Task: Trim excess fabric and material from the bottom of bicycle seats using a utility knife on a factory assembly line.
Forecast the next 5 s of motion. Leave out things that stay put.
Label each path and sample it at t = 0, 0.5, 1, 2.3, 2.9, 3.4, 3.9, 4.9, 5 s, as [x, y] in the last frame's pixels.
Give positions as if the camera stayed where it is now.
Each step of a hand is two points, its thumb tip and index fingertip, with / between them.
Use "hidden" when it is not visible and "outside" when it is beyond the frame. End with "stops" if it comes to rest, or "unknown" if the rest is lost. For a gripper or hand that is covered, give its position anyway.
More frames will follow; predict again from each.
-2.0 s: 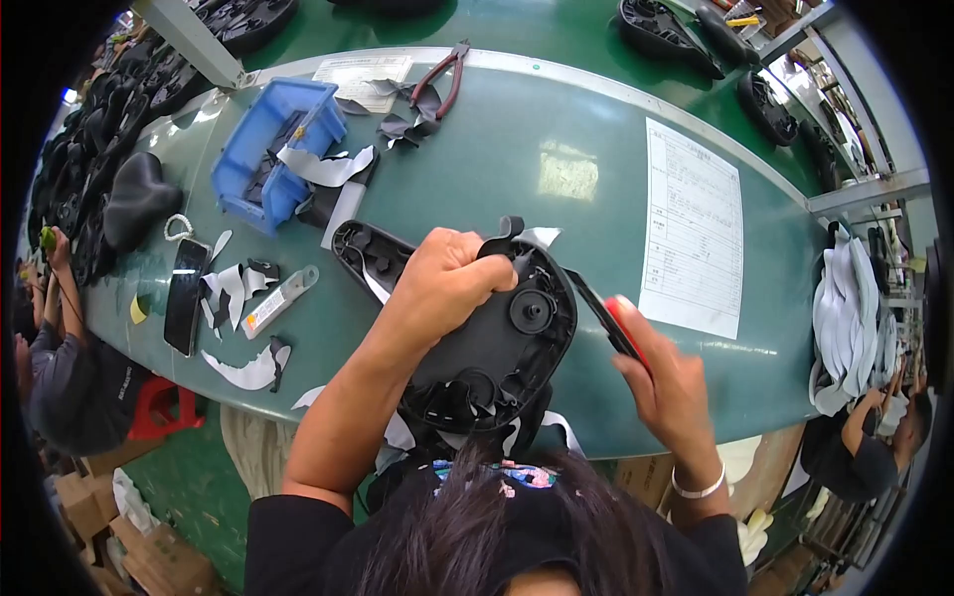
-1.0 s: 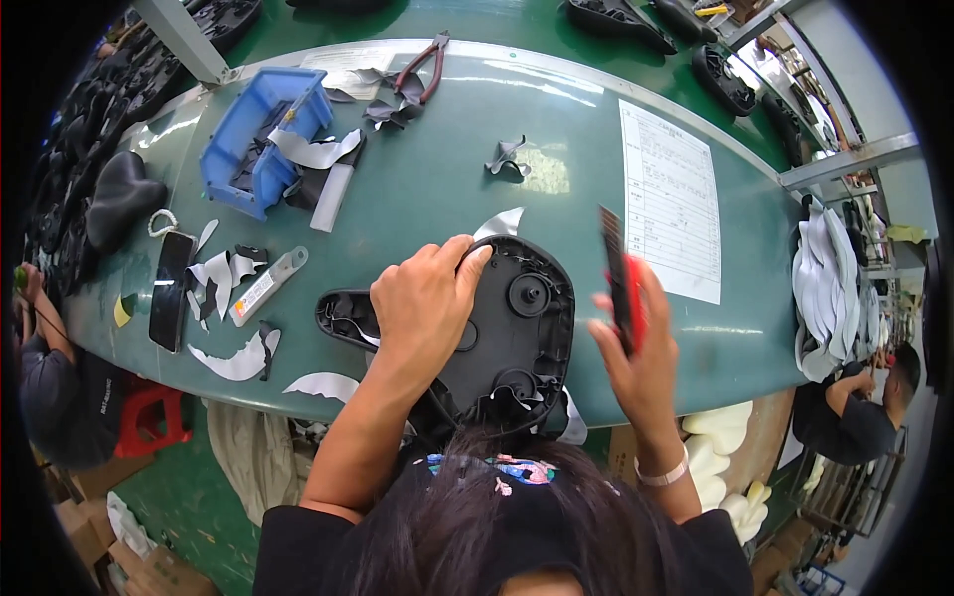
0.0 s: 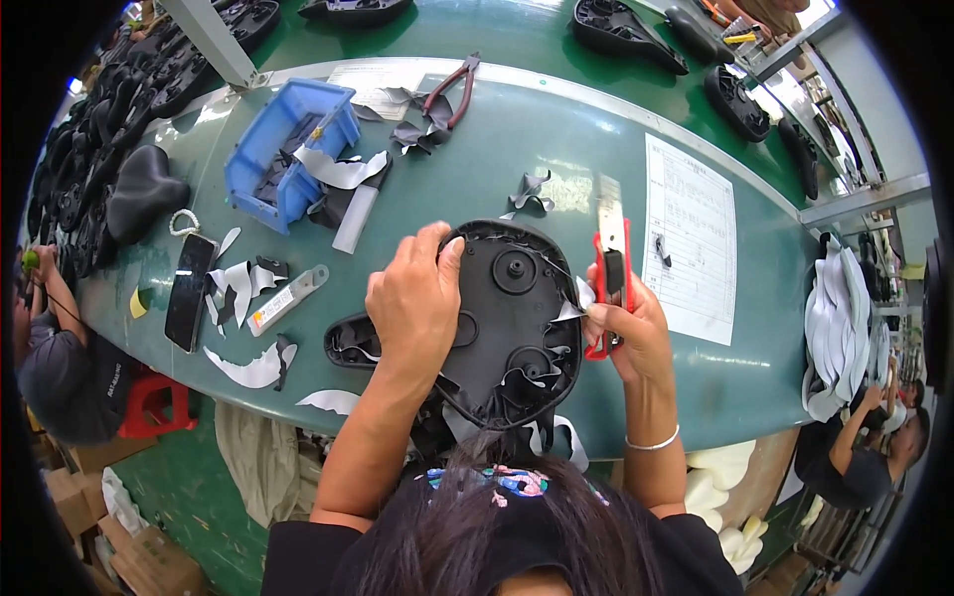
red utility knife: [611, 268] [629, 309] [600, 355] [592, 395] [716, 167] [695, 88] [743, 254] [600, 294] [615, 282]
black bicycle seat: [484, 323] [495, 316] [495, 314] [487, 347] [545, 175] outside outside hidden hidden
black bicycle seat: [358, 9] [358, 9] [358, 9] [358, 9] [358, 9] outside [570, 44] [482, 281] [495, 273]
black bicycle seat: [622, 33] [622, 33] [622, 33] [622, 33] [622, 33] [691, 57] [700, 142] stops
long black and white fabric strip: [574, 302] [547, 264] [551, 263] [351, 211] [328, 220] stops
left hand: [458, 245]/[441, 229] [562, 294]/[545, 286] [539, 231]/[517, 232] [202, 165]/[260, 189] [486, 123]/[493, 154] outside/[502, 6] [448, 51]/[449, 42] [475, 189]/[460, 194] [503, 178]/[486, 179]
right hand: [590, 306]/[587, 271] [620, 335]/[638, 285] [612, 393]/[608, 338] [586, 428]/[598, 368] [691, 170]/[696, 159] [677, 82]/[682, 84] [726, 253]/[730, 241] [615, 323]/[600, 277] [627, 307]/[596, 271]

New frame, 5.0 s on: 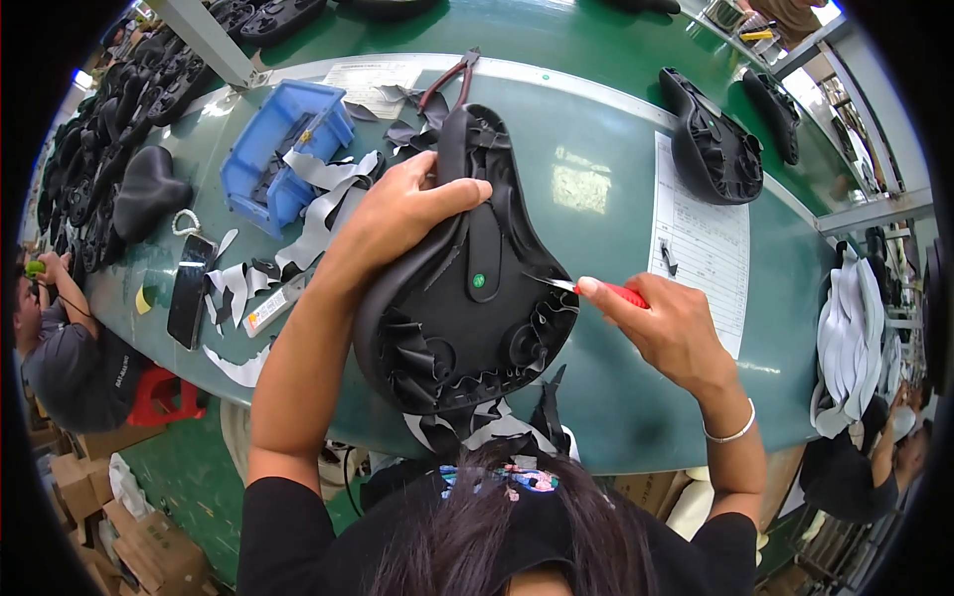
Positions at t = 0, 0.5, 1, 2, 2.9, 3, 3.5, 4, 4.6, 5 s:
red utility knife: [608, 294] [594, 396] [628, 282] [557, 355] [613, 346] [624, 347] [605, 415] [641, 306] [573, 12] outside
black bicycle seat: [467, 291] [445, 330] [468, 334] [449, 300] [499, 359] [504, 361] [497, 367] [489, 335] outside outside
long black and white fabric strip: hidden hidden [571, 294] [465, 212] [487, 284] [527, 277] [439, 247] [432, 186] stops
left hand: [485, 184]/[472, 183] [406, 242]/[404, 237] [442, 309]/[407, 242] [428, 163]/[427, 192] [447, 290]/[430, 262] [491, 273]/[478, 247] [300, 140]/[324, 146] [496, 261]/[471, 272] [545, 173]/[540, 173] [554, 197]/[550, 185]
right hand: [621, 319]/[586, 282] [574, 423]/[593, 369] [588, 314]/[609, 255] [576, 383]/[569, 329] [635, 384]/[622, 334] [639, 375]/[626, 323] [597, 446]/[611, 400] [604, 335]/[630, 285] [552, 6]/[556, 8] outside

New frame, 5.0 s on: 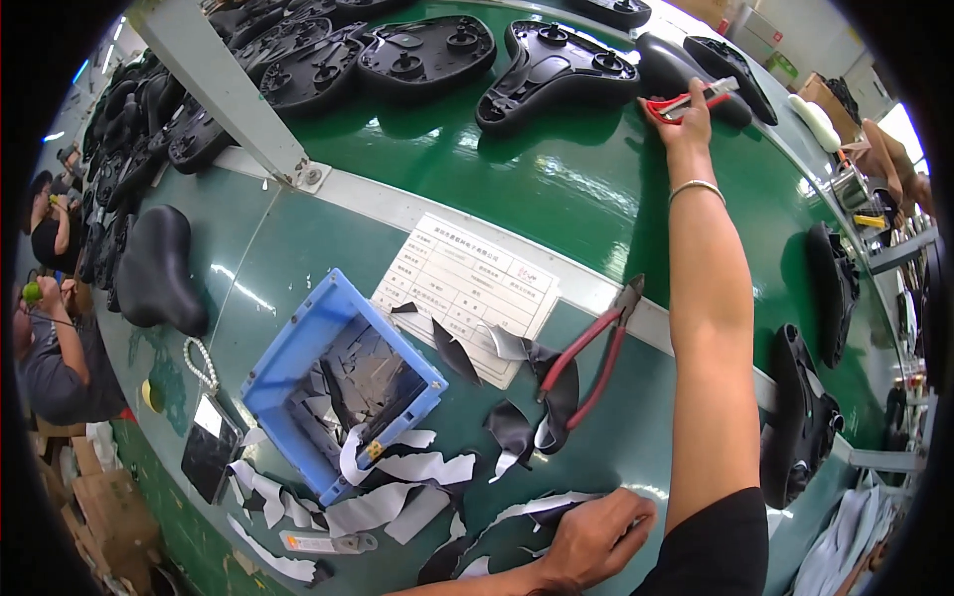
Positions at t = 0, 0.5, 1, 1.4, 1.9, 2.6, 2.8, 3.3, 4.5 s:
red utility knife: [689, 103] [822, 473] [663, 594] outside outside outside outside outside outside
black bicycle seat: [683, 74] [735, 452] [583, 560] [573, 555] [576, 592] [580, 549] [571, 576] [562, 540] outside
left hand: [646, 521]/[648, 510] [661, 497]/[682, 480] [547, 534]/[523, 520] [620, 583]/[594, 580] outside [584, 591]/[592, 578] [611, 587]/[612, 572] [533, 564]/[505, 529] outside
right hand: [683, 76]/[683, 80] [797, 486]/[797, 432] outside/[654, 579] outside outside outside outside outside outside

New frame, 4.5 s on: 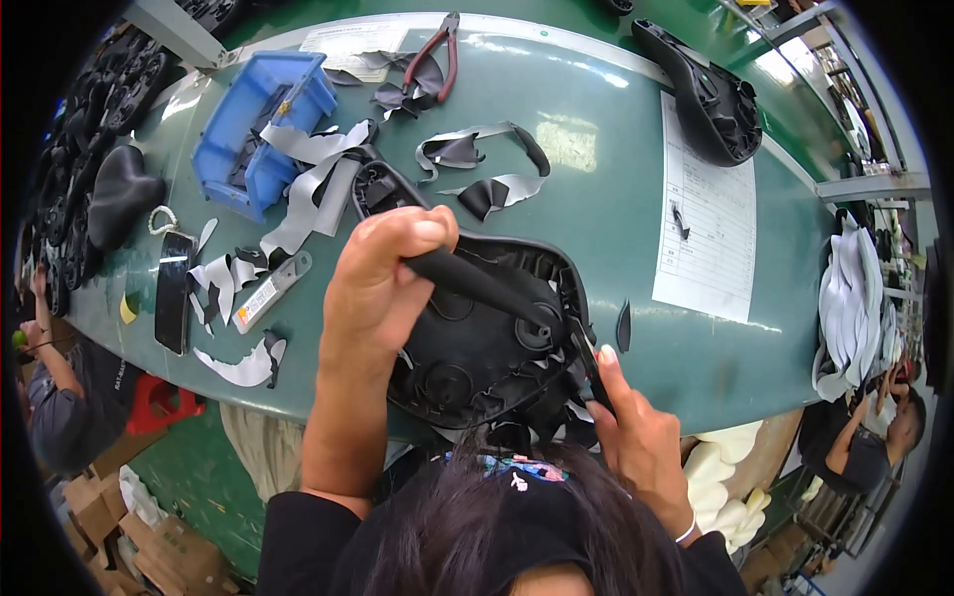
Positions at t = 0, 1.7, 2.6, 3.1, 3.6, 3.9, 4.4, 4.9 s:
red utility knife: [595, 375] [641, 314] [625, 417] [628, 392] [609, 449] [603, 380] [682, 211] outside
black bicycle seat: [480, 320] [526, 326] [557, 419] [542, 398] [556, 405] [551, 405] [561, 279] outside
long black and white fabric strip: [477, 283] [523, 234] [553, 332] [496, 290] [563, 327] [543, 324] hidden hidden
left hand: [422, 234]/[432, 263] [500, 227]/[491, 205] [563, 247]/[548, 201] [583, 363]/[573, 358] [582, 327]/[560, 332] [548, 305]/[530, 318] [448, 267]/[451, 253] [516, 220]/[508, 200]
right hand: [589, 411]/[606, 349] [664, 354]/[651, 299] [628, 441]/[655, 385] [639, 424]/[654, 369] [610, 468]/[639, 422] [614, 422]/[621, 369] [643, 222]/[656, 223] outside

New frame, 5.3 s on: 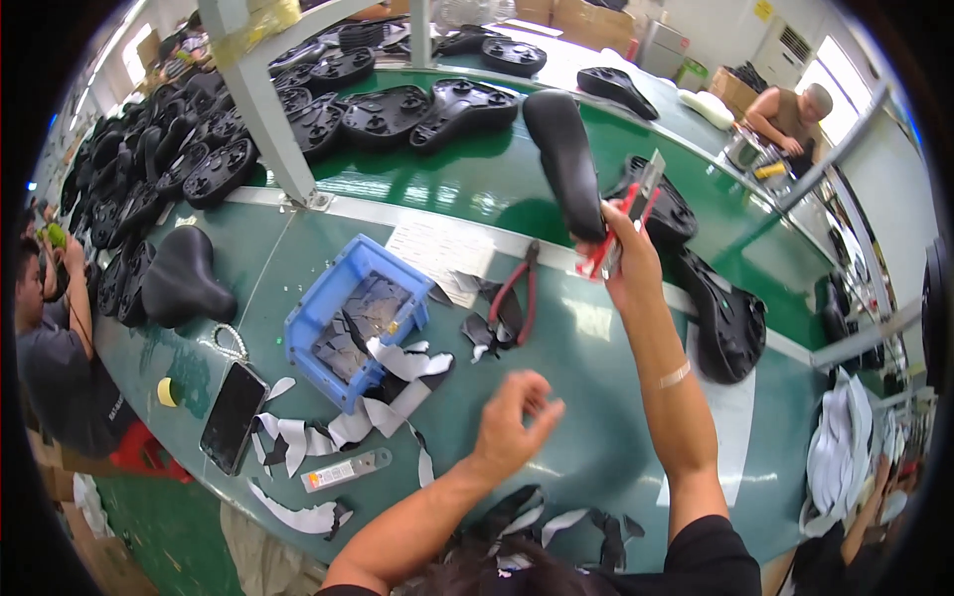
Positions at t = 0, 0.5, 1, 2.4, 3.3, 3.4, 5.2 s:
red utility knife: [626, 221] [674, 480] [630, 491] [627, 522] [596, 528] [599, 513] [667, 554]
black bicycle seat: [563, 156] [558, 474] [543, 505] [535, 542] [515, 501] [516, 499] [499, 221]
long black and white fabric strip: hidden hidden hidden [590, 515] [560, 435] [559, 436] [541, 426]
left hand: [562, 415]/[546, 391] [505, 414]/[511, 396] [552, 441]/[535, 423] [583, 519]/[556, 513] [557, 401]/[543, 416] [534, 385]/[541, 409] [511, 451]/[484, 431]
right hand: [607, 211]/[605, 208] [645, 502]/[664, 468] [631, 513]/[626, 483] [618, 541]/[630, 505] [593, 543]/[612, 502] [599, 538]/[614, 496] [646, 567]/[654, 546]

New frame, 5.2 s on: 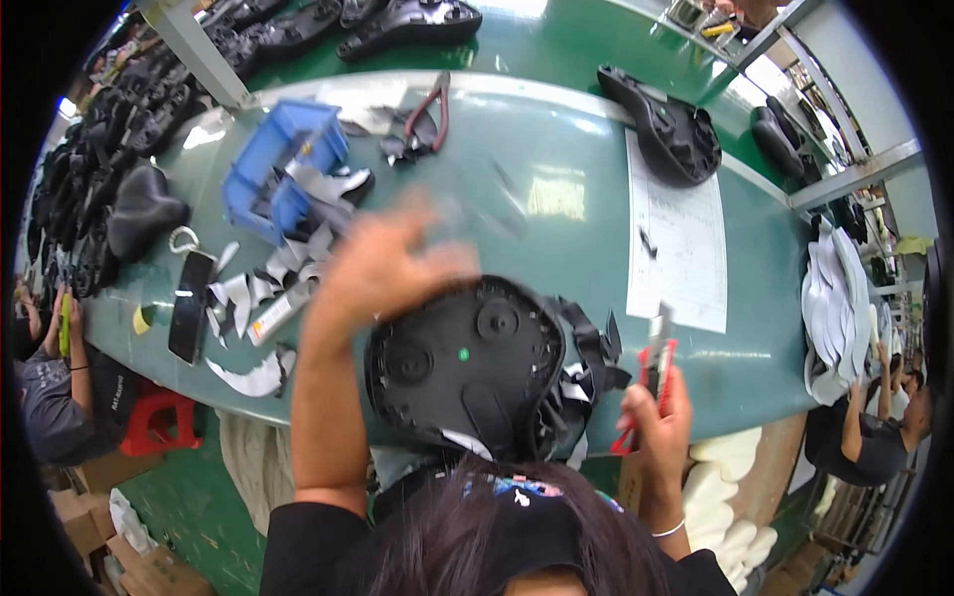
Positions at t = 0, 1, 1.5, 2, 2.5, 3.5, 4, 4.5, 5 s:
red utility knife: [651, 380] [560, 351] [584, 289] [605, 338] [543, 256] [542, 329] [579, 275] [615, 315] [579, 350]
black bicycle seat: [669, 131] [502, 250] [441, 273] [424, 336] [437, 358] [431, 309] [444, 351] [517, 353] [490, 311]
long black and white fabric strip: hidden hidden hidden hidden [512, 285] [445, 207] [340, 327] [531, 184] [531, 184]
left hand: [423, 248]/[398, 240] [445, 190]/[457, 202] [449, 204]/[437, 202] [382, 267]/[376, 262] [498, 305]/[479, 256] [424, 184]/[405, 200] [221, 319]/[284, 387] [426, 375]/[412, 346] [491, 346]/[444, 278]
right hand: [627, 396]/[634, 372] [552, 374]/[553, 333] [599, 319]/[560, 278] [559, 379]/[583, 309] [531, 299]/[547, 238] [556, 352]/[547, 296] [601, 294]/[553, 266] [635, 341]/[612, 289] [576, 383]/[590, 329]

